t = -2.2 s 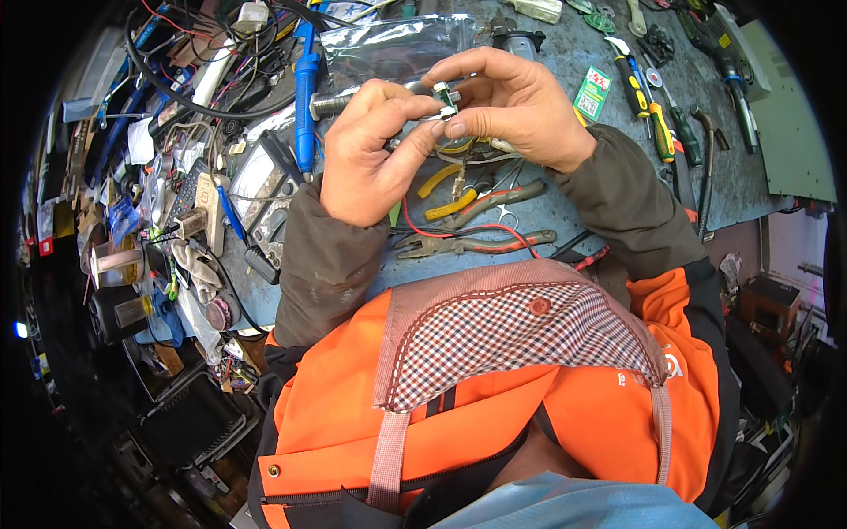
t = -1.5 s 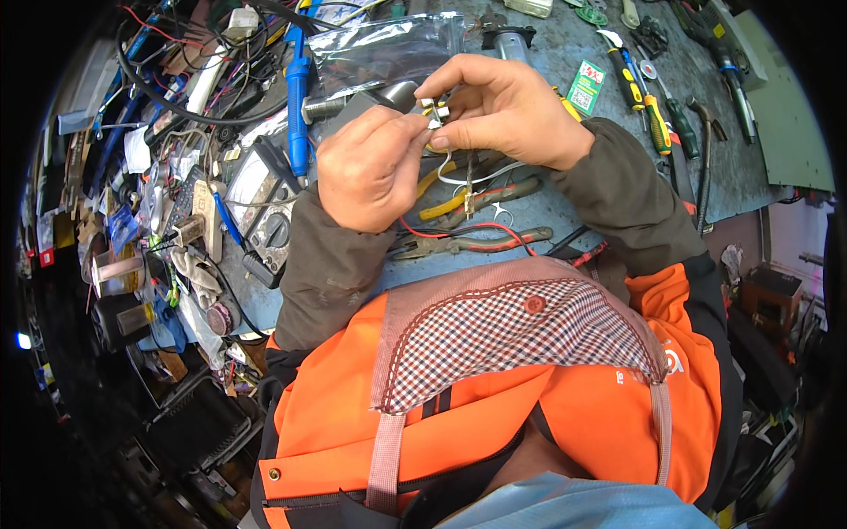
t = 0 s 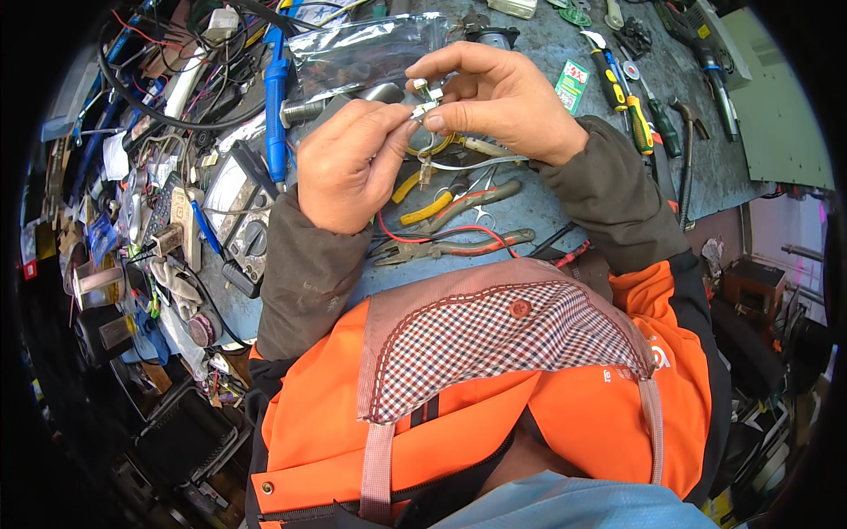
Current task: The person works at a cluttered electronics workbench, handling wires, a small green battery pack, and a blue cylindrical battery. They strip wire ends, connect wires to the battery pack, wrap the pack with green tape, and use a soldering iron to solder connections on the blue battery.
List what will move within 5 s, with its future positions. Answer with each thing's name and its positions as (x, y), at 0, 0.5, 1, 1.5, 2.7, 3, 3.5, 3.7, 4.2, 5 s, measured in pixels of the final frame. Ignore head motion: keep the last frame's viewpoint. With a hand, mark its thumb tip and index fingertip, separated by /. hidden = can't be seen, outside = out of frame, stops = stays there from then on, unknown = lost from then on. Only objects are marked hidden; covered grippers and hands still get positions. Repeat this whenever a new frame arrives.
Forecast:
green circuit boards wired to a small motor: (426, 101) (426, 107) (508, 81) (543, 92) (535, 115) (512, 125) (527, 154) (605, 157) (498, 47) hidden
braided charging cable: (426, 169) (430, 174) (470, 127) (474, 141) (502, 62) (527, 68) (532, 69) (481, 68) (442, 95) (424, 94)
yellow-handled screwdriver: (558, 114) (558, 114) (558, 114) (558, 114) (558, 114) (558, 114) (558, 114) (558, 114) (558, 114) (688, 90)
left hand: (406, 125)/(409, 110) (410, 132)/(416, 120) (434, 163)/(427, 130) (417, 167)/(415, 158) (440, 49)/(444, 44) (488, 63)/(490, 61) (488, 63)/(493, 55) (377, 72)/(391, 63) (321, 137)/(331, 127) (322, 143)/(331, 131)
right hand: (429, 122)/(404, 75) (427, 131)/(398, 90) (549, 16)/outside (632, 70)/(630, 46) (574, 155)/(564, 151) (567, 160)/(546, 160) (578, 174)/(583, 181) (623, 122)/(626, 131) (485, 51)/(508, 39) (680, 13)/(693, 16)

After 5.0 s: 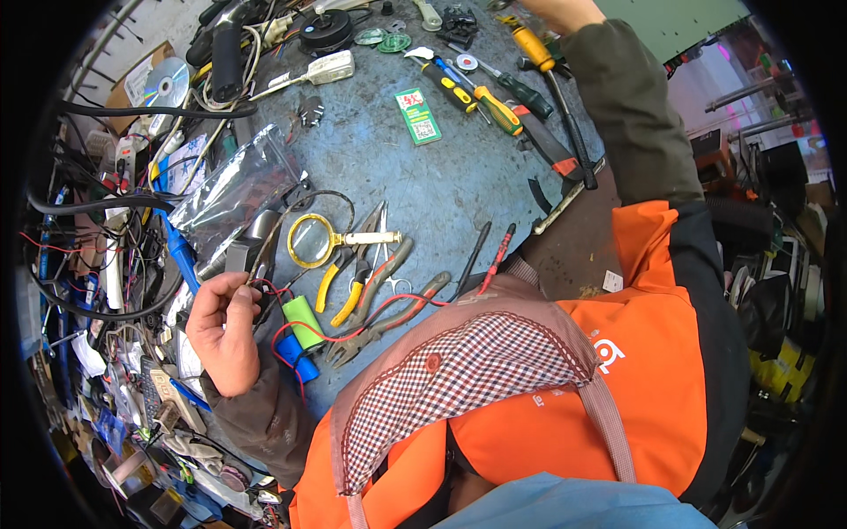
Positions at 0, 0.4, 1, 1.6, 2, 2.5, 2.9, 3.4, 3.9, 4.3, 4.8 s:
braided charging cable: (302, 198) (305, 191) (306, 187) (302, 185) (300, 183) (244, 219) (238, 221) (242, 218) (244, 217) (247, 209) (259, 201)
yellow-handled screwdriver: (532, 48) (524, 36) (518, 24) (526, 29) (543, 33) (523, 155) (521, 161) (516, 169) stops
small green box with QR code: (418, 116) (418, 116) (418, 116) (418, 116) (418, 116) (418, 116) (422, 113) (526, 34) (523, 48) stops
right hand: outside outside (519, 28)/(525, 24) (534, 38)/(520, 15) (568, 45)/(552, 25) (534, 161)/(503, 125) (429, 134)/(444, 114) (535, 40)/(537, 39) (408, 138)/(416, 132) (560, 118)/(563, 116) (610, 114)/(609, 105)

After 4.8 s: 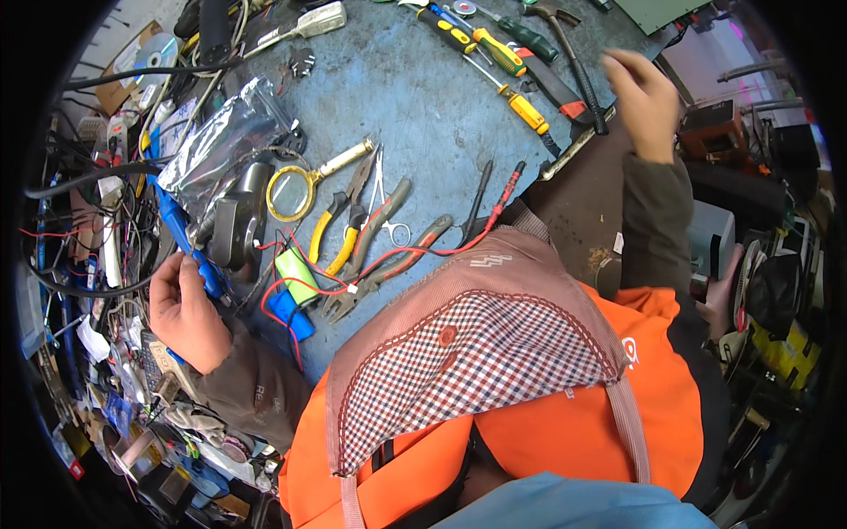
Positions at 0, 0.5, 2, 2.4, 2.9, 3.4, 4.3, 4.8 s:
braided charging cable: (245, 165) (250, 175) (253, 175) (253, 176) (233, 180) (234, 165) (220, 309) (220, 309)
silver anti-static bag: (228, 148) (228, 148) (228, 148) (228, 148) (228, 148) (228, 148) (119, 278) (270, 286)
left hand: (182, 265)/(179, 256) (189, 274)/(187, 266) (194, 273)/(190, 265) (195, 271)/(192, 263) (182, 269)/(177, 261) (202, 253)/(196, 244) (96, 282)/(106, 278) (282, 343)/(271, 339)
right hand: (606, 59)/(605, 51) (453, 5)/(456, 5) outside outside (394, 84)/(372, 68) (367, 141)/(354, 119) (360, 163)/(349, 149) (342, 219)/(288, 159)

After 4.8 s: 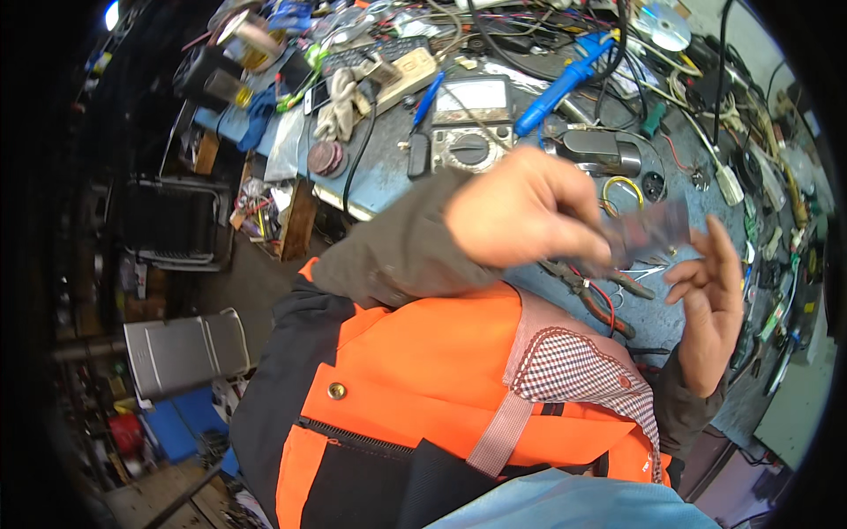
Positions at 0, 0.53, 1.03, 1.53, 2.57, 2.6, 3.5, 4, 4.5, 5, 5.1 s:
silver anti-static bag: (642, 231) (587, 255) (545, 266) (546, 246) (530, 305) (526, 320) (529, 335) (516, 313) (511, 308) (522, 348) (527, 351)
clear tube with red cap: hidden hidden hidden hidden hidden hidden hidden (225, 75) (265, 61) (547, 307) (554, 303)
left hand: (590, 242)/(585, 228) (581, 266)/(587, 223) (558, 260)/(532, 234) (563, 310)/(546, 313) (514, 338)/(487, 342) (508, 343)/(479, 345) (278, 84)/(261, 88) (234, 75)/(243, 87) (277, 101)/(289, 87) (532, 344)/(548, 326) (527, 341)/(545, 326)
right hand: (685, 281)/(704, 228) (628, 275)/(624, 272) (564, 282)/(573, 286) (553, 322)/(564, 329) (530, 365)/(543, 343) (525, 374)/(542, 350) (518, 369)/(555, 345) (507, 343)/(533, 318) (497, 343)/(526, 313) (505, 359)/(550, 329) (510, 359)/(555, 331)

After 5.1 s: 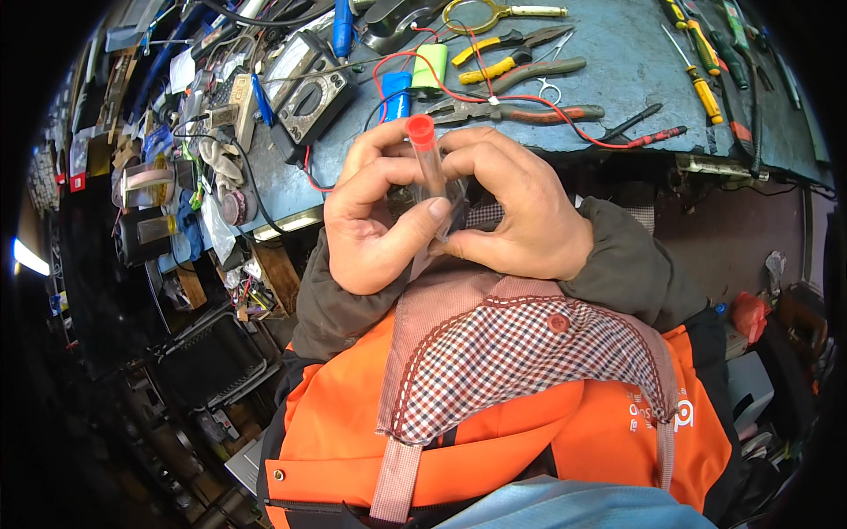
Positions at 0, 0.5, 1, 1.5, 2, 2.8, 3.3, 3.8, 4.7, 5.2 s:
silver anti-static bag: (443, 218) (450, 207) (452, 207) (475, 174) (494, 205) (214, 199) (169, 181) stops
clear tube with red cap: (427, 152) (471, 166) hidden hidden hidden hidden hidden hidden hidden hidden
green battery pack: (429, 67) (429, 67) (429, 67) (429, 67) (429, 67) (429, 67) (429, 67) (437, 54) (385, 20) outside
left hand: (439, 209)/(438, 179) (479, 234)/(462, 168) (477, 222)/(467, 161) (487, 212)/(464, 153) (475, 219)/(475, 206) (144, 218)/(157, 223) (218, 93)/(218, 80) (453, 73)/(404, 66) (359, 3)/(372, 14) outside
right hand: (444, 240)/(446, 175) (459, 219)/(453, 147) (475, 214)/(441, 153) (486, 213)/(478, 169) (514, 217)/(517, 202) (552, 142)/(543, 127) (530, 127)/(528, 119) (531, 146)/(531, 136) (533, 153)/(532, 140) outside

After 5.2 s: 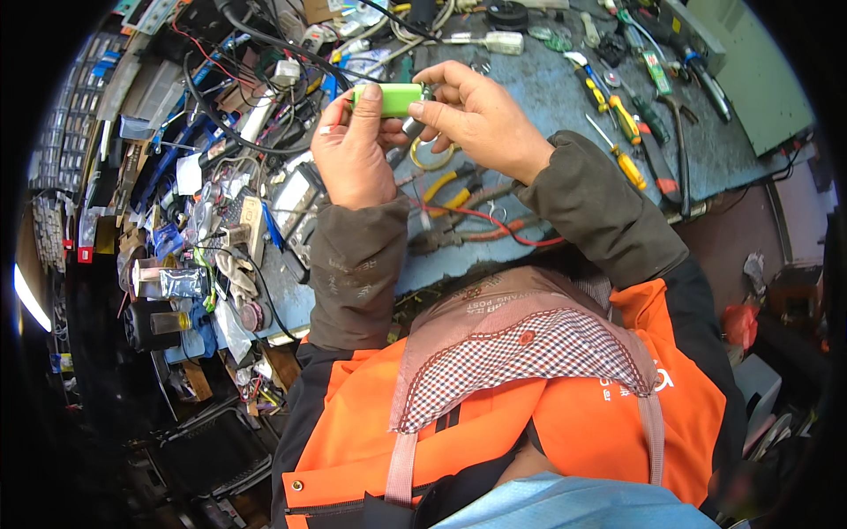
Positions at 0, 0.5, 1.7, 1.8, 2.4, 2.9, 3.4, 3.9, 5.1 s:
green battery pack: (388, 101) (405, 112) (384, 100) (391, 99) (400, 105) (397, 114) (396, 115) (400, 112) (405, 111)
left hand: (371, 90)/(375, 91) (373, 102)/(393, 110) (370, 109)/(372, 95) (380, 111)/(380, 97) (391, 117)/(392, 107) (379, 107)/(391, 91) (386, 118)/(389, 83) (388, 113)/(396, 90) (404, 119)/(391, 91)
right hand: (416, 111)/(412, 91) (430, 112)/(414, 105) (524, 53)/(526, 32) (483, 58)/(481, 38) (429, 107)/(431, 101) (427, 115)/(419, 110) (434, 117)/(422, 112) (433, 124)/(426, 115) (447, 104)/(431, 104)

